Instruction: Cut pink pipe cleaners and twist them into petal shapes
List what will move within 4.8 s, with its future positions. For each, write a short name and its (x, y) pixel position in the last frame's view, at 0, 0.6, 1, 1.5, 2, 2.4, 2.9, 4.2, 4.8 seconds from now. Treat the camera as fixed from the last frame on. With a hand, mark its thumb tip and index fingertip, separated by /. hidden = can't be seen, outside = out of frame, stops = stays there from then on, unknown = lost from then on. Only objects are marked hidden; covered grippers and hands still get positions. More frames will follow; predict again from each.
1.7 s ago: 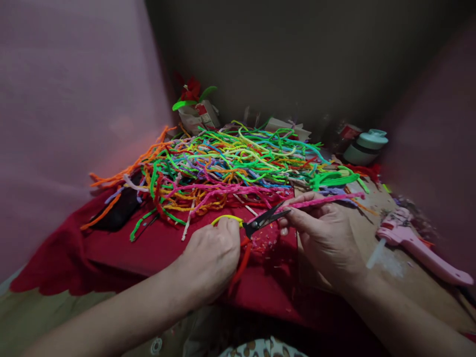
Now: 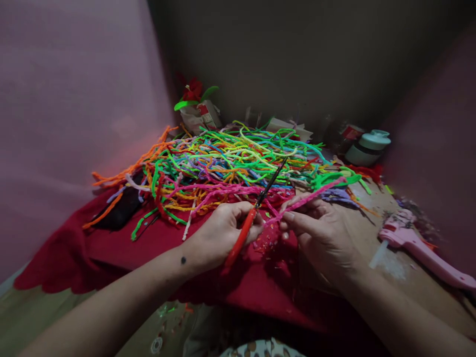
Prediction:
scissors with red and yellow handles: (257, 206) (266, 214) (259, 208) (252, 205) (248, 230) (250, 230) (249, 229) (244, 208) (251, 210)
pink pipe cleaner: (289, 209) (291, 213) (291, 209) (292, 208) (301, 208) (301, 210) (297, 210) (296, 206) (278, 212)
left hand: (263, 233)/(259, 233) (261, 237)/(260, 238) (250, 230)/(251, 231) (238, 223)/(241, 227) (228, 241)/(232, 246) (228, 241)/(233, 246) (228, 240)/(232, 245) (228, 219)/(229, 215) (271, 172)/(265, 175)
right hand: (285, 212)/(291, 206) (285, 217)/(294, 211) (283, 210)/(290, 206) (283, 209)/(286, 210) (286, 209)/(288, 208) (285, 213)/(290, 211) (284, 212)/(290, 212) (297, 197)/(287, 196) (280, 208)/(270, 218)

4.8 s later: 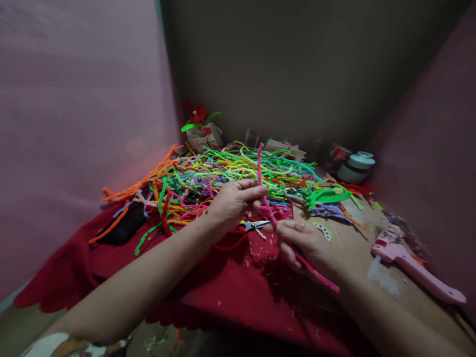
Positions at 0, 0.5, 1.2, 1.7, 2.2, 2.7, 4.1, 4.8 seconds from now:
pink pipe cleaner: (277, 227) (284, 205) (274, 204) (267, 204) (264, 200) (264, 205) (265, 211) (271, 214)
left hand: (269, 191)/(264, 193) (272, 201)/(267, 202) (284, 215)/(282, 215) (275, 205)/(274, 210) (275, 203)/(267, 216) (273, 200)/(264, 212) (274, 201)/(261, 213) (279, 210)/(269, 219)
right hand: (278, 223)/(269, 232) (290, 207)/(286, 209) (267, 226)/(265, 238) (275, 219)/(276, 221) (271, 226)/(270, 224) (264, 228)/(268, 239) (272, 226)/(266, 234) (272, 225)/(267, 229)

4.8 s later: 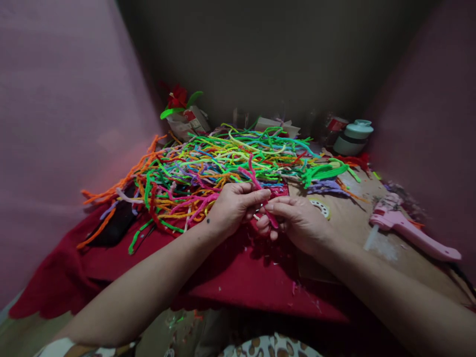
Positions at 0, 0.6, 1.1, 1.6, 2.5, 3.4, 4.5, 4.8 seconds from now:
pink pipe cleaner: (263, 197) (270, 192) (263, 191) (286, 210) (291, 207) (275, 186) (271, 203) (271, 207)
left hand: (271, 192)/(262, 202) (271, 196)/(270, 198) (263, 201)/(274, 198) (267, 206)/(263, 208) (282, 197)/(286, 194) (274, 191)/(267, 201) (271, 194)/(269, 202) (275, 196)/(270, 204)
right hand: (265, 208)/(260, 213) (272, 200)/(270, 206) (271, 202)/(272, 212) (272, 205)/(277, 222) (287, 199)/(284, 214) (278, 201)/(280, 219) (270, 209)/(271, 213) (271, 208)/(273, 214)

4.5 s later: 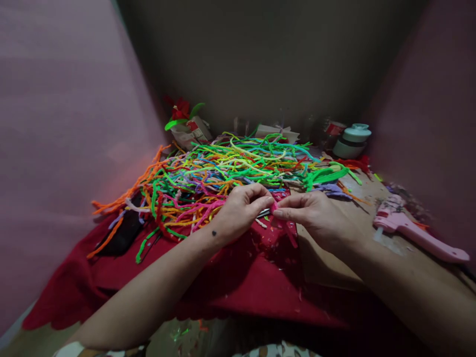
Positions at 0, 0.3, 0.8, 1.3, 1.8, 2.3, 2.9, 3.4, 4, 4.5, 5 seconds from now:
pink pipe cleaner: (274, 208) (274, 212) (279, 218) (277, 220) (280, 209) (293, 204) (296, 204) (292, 207) (287, 205) (284, 203) (281, 207)
left hand: (274, 199)/(272, 207) (278, 201)/(273, 209) (277, 198)/(272, 204) (282, 201)/(275, 209) (279, 193)/(276, 199) (292, 212)/(286, 223) (287, 214)/(286, 203) (284, 218)/(295, 220) (286, 212)/(288, 214) (286, 210)/(281, 202) (282, 217)/(280, 208)
right hand: (273, 214)/(274, 218) (275, 213)/(277, 219) (272, 218)/(277, 224) (271, 221)/(276, 233) (276, 204)/(275, 210) (284, 196)/(291, 198) (296, 187)/(305, 185) (286, 202)/(292, 201) (288, 219)/(293, 216) (282, 211)/(285, 206) (282, 221)/(283, 214)

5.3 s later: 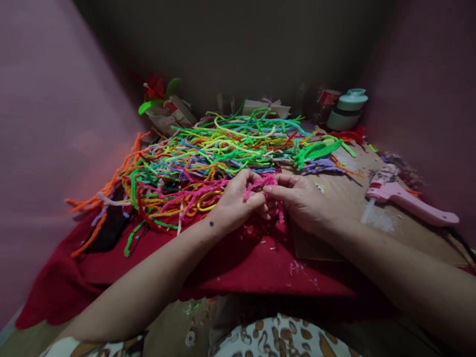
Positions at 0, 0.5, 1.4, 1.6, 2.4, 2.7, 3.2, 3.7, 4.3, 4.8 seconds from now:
pink pipe cleaner: (268, 186) (277, 190) (270, 193) (272, 190) (276, 186) (277, 190) (272, 185) (269, 179) (268, 182) (267, 185)
left hand: (272, 195)/(266, 186) (268, 189)/(277, 188) (260, 204)/(258, 207) (263, 208)/(268, 205) (281, 202)/(276, 182) (278, 203)/(276, 183) (268, 185)/(267, 187) (266, 185)/(262, 190) (271, 188)/(264, 180) (269, 189)/(267, 192)
right hand: (265, 191)/(268, 193) (271, 185)/(273, 184) (269, 197)/(273, 205) (268, 196)/(273, 204) (271, 183)/(271, 190) (276, 170)/(277, 182) (272, 178)/(273, 188) (274, 177)/(276, 180) (268, 183)/(270, 188) (267, 186)/(270, 187)

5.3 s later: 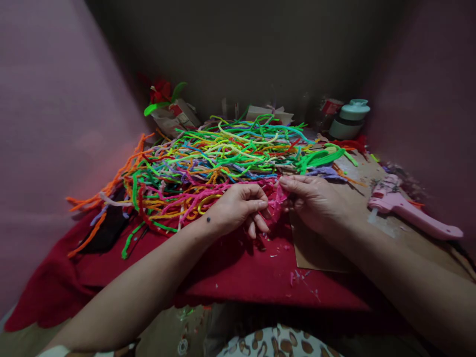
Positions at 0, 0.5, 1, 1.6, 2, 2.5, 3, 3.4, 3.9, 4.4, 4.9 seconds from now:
pink pipe cleaner: (277, 200) (274, 205) (274, 194) (268, 212) (267, 210) (265, 207) (264, 209) (263, 210) (261, 212) (261, 220) (261, 217)
left hand: (272, 207)/(268, 207) (266, 214)/(262, 217) (271, 205)/(271, 211) (268, 195)/(268, 194) (270, 196)/(269, 199) (270, 194)/(264, 201) (269, 199)/(267, 202) (269, 205)/(268, 206) (270, 197)/(266, 202) (270, 199)/(262, 205) (271, 193)/(258, 204)
right hand: (278, 182)/(284, 189) (282, 182)/(286, 186) (273, 189)/(270, 193) (260, 211)/(265, 221) (263, 209)/(267, 219) (269, 204)/(270, 211) (269, 204)/(267, 214) (269, 205)/(267, 214) (260, 212)/(267, 225) (256, 215)/(268, 229) (256, 214)/(263, 227)

